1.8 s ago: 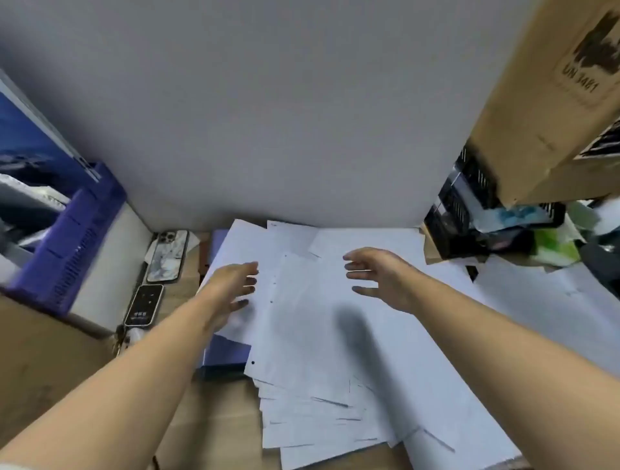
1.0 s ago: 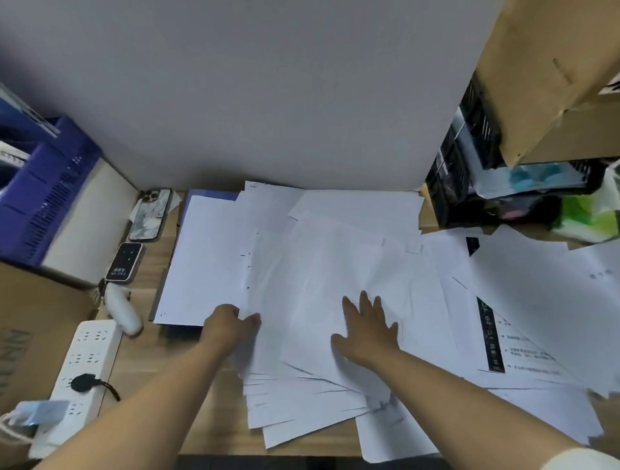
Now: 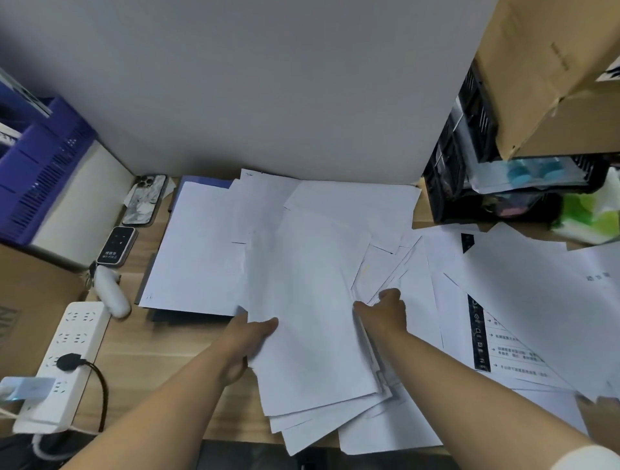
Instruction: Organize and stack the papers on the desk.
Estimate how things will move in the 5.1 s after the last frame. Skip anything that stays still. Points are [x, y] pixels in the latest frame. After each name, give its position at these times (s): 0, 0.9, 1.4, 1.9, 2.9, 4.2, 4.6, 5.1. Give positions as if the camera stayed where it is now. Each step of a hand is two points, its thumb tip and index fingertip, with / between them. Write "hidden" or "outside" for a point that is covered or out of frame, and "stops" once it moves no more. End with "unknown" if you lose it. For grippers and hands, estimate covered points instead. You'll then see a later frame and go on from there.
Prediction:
stack of white papers: [308, 315] [299, 284] [273, 308] [264, 307] [304, 219] [221, 279] [202, 262] [220, 263]
left hand: [276, 323]/[270, 311] [256, 278]/[262, 272] [242, 303]/[241, 299] [234, 297]/[229, 292] [257, 270]/[276, 252] [196, 277]/[201, 260] [168, 255]/[168, 246] [176, 258]/[169, 260]
right hand: [357, 303]/[378, 297] [388, 231]/[376, 238] [408, 284]/[395, 280] [398, 262]/[389, 256] [350, 236]/[352, 212] [261, 266]/[258, 257] [335, 269]/[356, 225] [318, 256]/[334, 222]

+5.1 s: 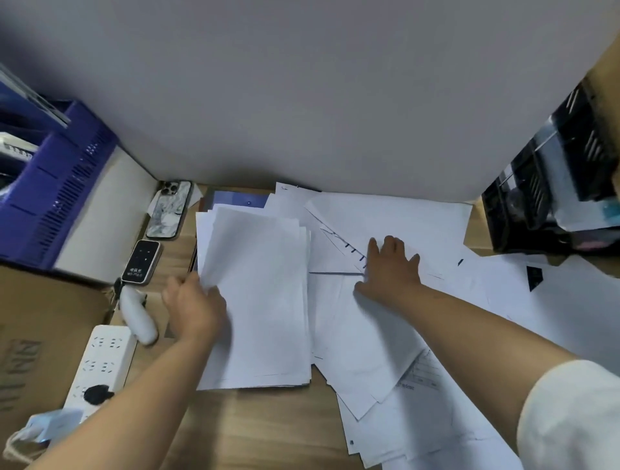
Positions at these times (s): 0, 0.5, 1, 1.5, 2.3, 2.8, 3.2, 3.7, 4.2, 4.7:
stack of white papers: [257, 298] [255, 297] [263, 305] [299, 307] [335, 316] [378, 334] [426, 279] [462, 337] [483, 330] [446, 343]
white sheet with small print: [392, 228] [380, 229] [307, 276] [309, 308] [356, 321] hidden hidden hidden hidden hidden
left hand: [207, 290]/[200, 290] [210, 290]/[211, 279] [226, 294]/[231, 286] [265, 281]/[254, 269] [304, 297]/[306, 284] [356, 305]/[351, 281] [389, 276]/[371, 242] [421, 323]/[421, 294] [427, 301]/[430, 267] [406, 286]/[406, 272]
right hand: [361, 285]/[377, 245] [385, 270]/[372, 256] [348, 272]/[342, 262] [337, 308]/[357, 303] [406, 328]/[441, 330] [413, 338]/[411, 328] [473, 308]/[472, 288] [525, 378]/[556, 355] [529, 389]/[548, 356] [524, 368]/[529, 354]

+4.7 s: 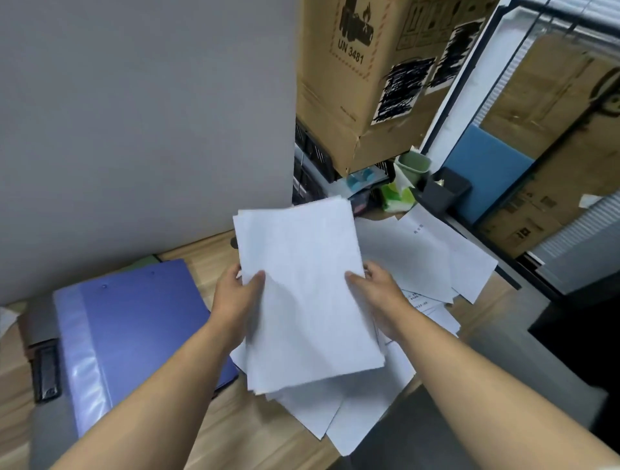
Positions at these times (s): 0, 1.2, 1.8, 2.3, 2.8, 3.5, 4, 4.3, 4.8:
stack of white papers: [305, 296] [310, 336] [330, 304] [358, 289] [369, 283] [374, 299] [370, 303] [369, 301] [321, 342]
blank white sheet: [407, 254] [407, 254] [386, 263] [378, 262] [379, 250] hidden hidden hidden hidden
white sheets with printed title: [455, 252] [455, 252] [455, 252] [455, 252] [455, 252] [442, 270] [441, 276] [446, 269] [432, 229]
left hand: [263, 274]/[260, 267] [289, 342]/[284, 337] [322, 309]/[310, 298] [340, 286]/[333, 283] [352, 272]/[332, 278] [353, 294]/[347, 290] [349, 297]/[342, 293] [352, 294]/[340, 293] [296, 343]/[285, 341]
right hand: [346, 281]/[346, 273] [329, 317]/[325, 289] [393, 278]/[400, 247] [388, 264]/[392, 249] [393, 263]/[392, 256] [470, 261]/[469, 258] [460, 276]/[486, 266] [462, 275]/[475, 273] [424, 257]/[432, 258]

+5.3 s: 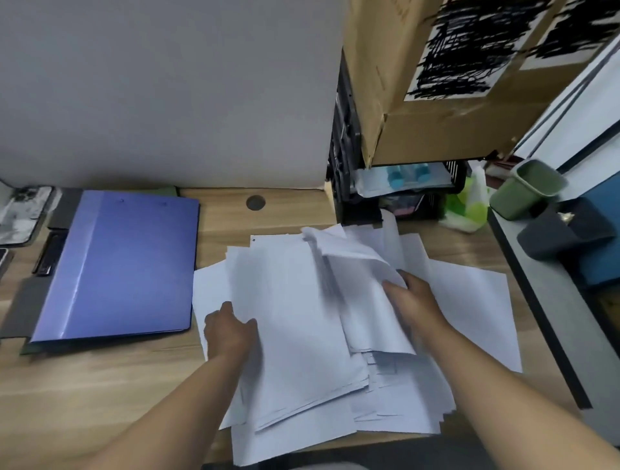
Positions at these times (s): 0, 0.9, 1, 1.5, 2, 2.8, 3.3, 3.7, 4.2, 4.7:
stack of white papers: [291, 329] [295, 317] [293, 316] [287, 313] [284, 309] [237, 225] [228, 218] [213, 252] [186, 239] [201, 268]
white sheets with printed title: [363, 296] [300, 300] [299, 302] hidden hidden hidden hidden hidden hidden hidden
left hand: [249, 323]/[241, 322] [238, 309]/[198, 319] [235, 311]/[213, 327] [250, 308]/[228, 309] [264, 319]/[261, 316] [181, 251]/[190, 244] [174, 256]/[182, 237] [148, 269]/[162, 261] [147, 261]/[150, 244] [170, 273]/[163, 250]
right hand: [385, 283]/[377, 276] [336, 302]/[362, 280] [333, 301]/[352, 291] [320, 302]/[333, 289] [318, 311]/[327, 289] [277, 261]/[293, 232] [266, 256]/[275, 223] [248, 266]/[257, 223] [230, 245]/[247, 208] [254, 265]/[284, 228]

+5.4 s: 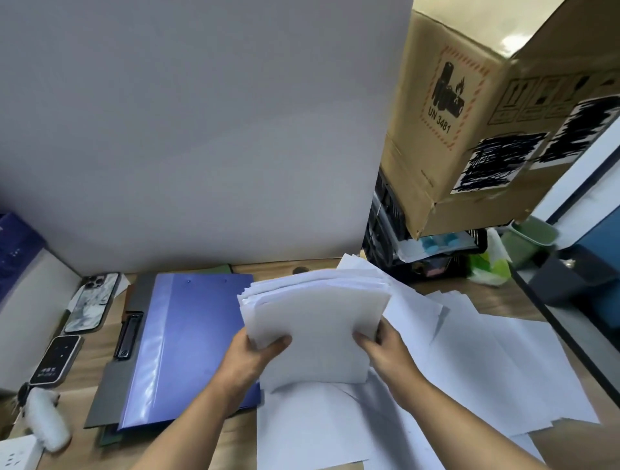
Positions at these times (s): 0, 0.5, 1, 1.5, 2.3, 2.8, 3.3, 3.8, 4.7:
stack of white papers: [315, 329] [364, 366] [387, 352] [366, 354] [338, 403] [337, 418] [318, 431] [314, 443] [316, 359]
left hand: [291, 339]/[287, 324] [336, 356]/[335, 351] [361, 326]/[360, 318] [348, 324]/[330, 321] [321, 398]/[293, 376] [309, 401]/[300, 388] [298, 408]/[292, 393] [303, 418]/[293, 408] [299, 326]/[316, 320]
right hand: [355, 336]/[354, 315] [399, 345]/[391, 326] [427, 358]/[423, 349] [402, 350]/[410, 343] [357, 372]/[369, 347] [364, 396]/[357, 377] [357, 414]/[351, 394] [351, 422]/[357, 399] [385, 357]/[362, 360]

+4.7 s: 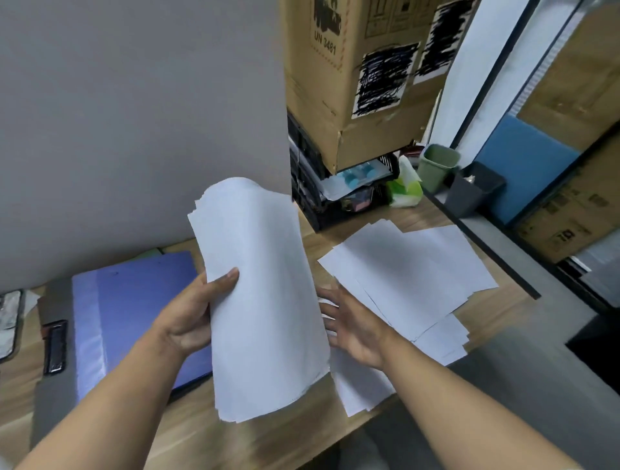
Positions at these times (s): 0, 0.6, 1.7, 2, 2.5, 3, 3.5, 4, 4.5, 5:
stack of white papers: [263, 300] [410, 278] [405, 291] [400, 254] [425, 258] [408, 267] [395, 260] [390, 261] [405, 269] [414, 276]
left hand: [239, 275]/[256, 267] [389, 278]/[374, 273] [387, 284]/[369, 286] [382, 275]/[374, 261] [391, 277]/[406, 261] [379, 292]/[389, 271] [376, 279]/[374, 251] [366, 269]/[371, 244] [395, 286]/[360, 265] [396, 277]/[371, 249]
right hand: [326, 280]/[309, 292] [438, 260]/[433, 253] [413, 276]/[409, 269] [428, 243]/[422, 229] [439, 252]/[442, 233] [424, 263]/[417, 253] [420, 261]/[416, 239] [415, 255]/[410, 233] [468, 200]/[457, 197] [457, 209]/[448, 214]

